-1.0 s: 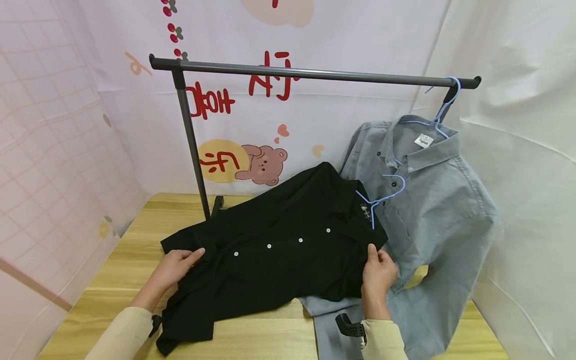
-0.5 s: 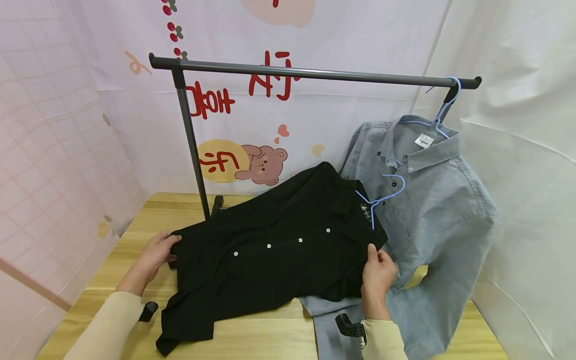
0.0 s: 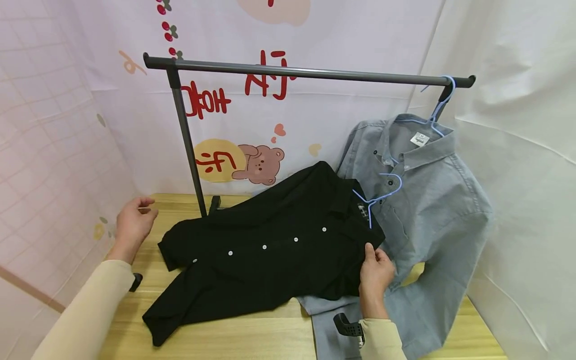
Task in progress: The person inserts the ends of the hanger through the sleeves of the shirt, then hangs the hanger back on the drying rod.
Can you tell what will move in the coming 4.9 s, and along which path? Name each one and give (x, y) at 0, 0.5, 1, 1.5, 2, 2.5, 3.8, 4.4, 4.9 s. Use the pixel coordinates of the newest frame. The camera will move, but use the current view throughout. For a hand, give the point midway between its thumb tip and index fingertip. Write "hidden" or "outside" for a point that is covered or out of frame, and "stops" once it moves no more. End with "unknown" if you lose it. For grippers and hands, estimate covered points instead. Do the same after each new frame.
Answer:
black button-up shirt: (270, 250) (269, 250) (263, 244) (267, 249) (266, 248) (266, 239) stops
light blue wire hanger: (370, 203) (370, 203) (370, 204) (368, 200) (362, 193) (356, 186) (340, 173) stops
left hand: (155, 207) (174, 273) (141, 248) (206, 252) (270, 291) (242, 246) (315, 275) (298, 256) (315, 270)
right hand: (369, 252) (371, 254) (369, 251) (368, 251) (364, 244) (358, 237) (345, 225) stops

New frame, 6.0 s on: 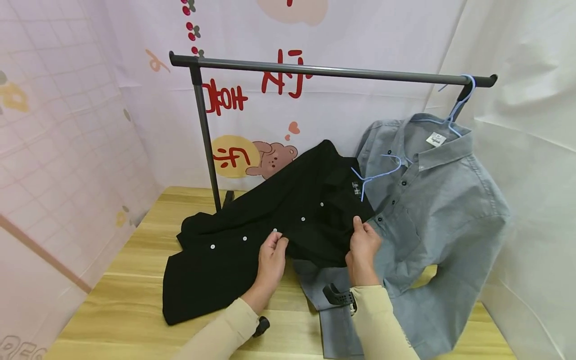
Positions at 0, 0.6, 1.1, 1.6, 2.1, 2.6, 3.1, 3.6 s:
black button-up shirt: (278, 230) (277, 236) (279, 236) (274, 251) (273, 253) (271, 254) (269, 248) (272, 233)
light blue wire hanger: (364, 180) (369, 183) (375, 187) (375, 186) (370, 187) (353, 181) (338, 152) (327, 119)
left hand: (288, 244) (256, 285) (219, 269) unknown
right hand: (361, 227) (366, 229) (369, 231) (370, 232) (366, 235) (356, 233) (350, 205) (348, 168)

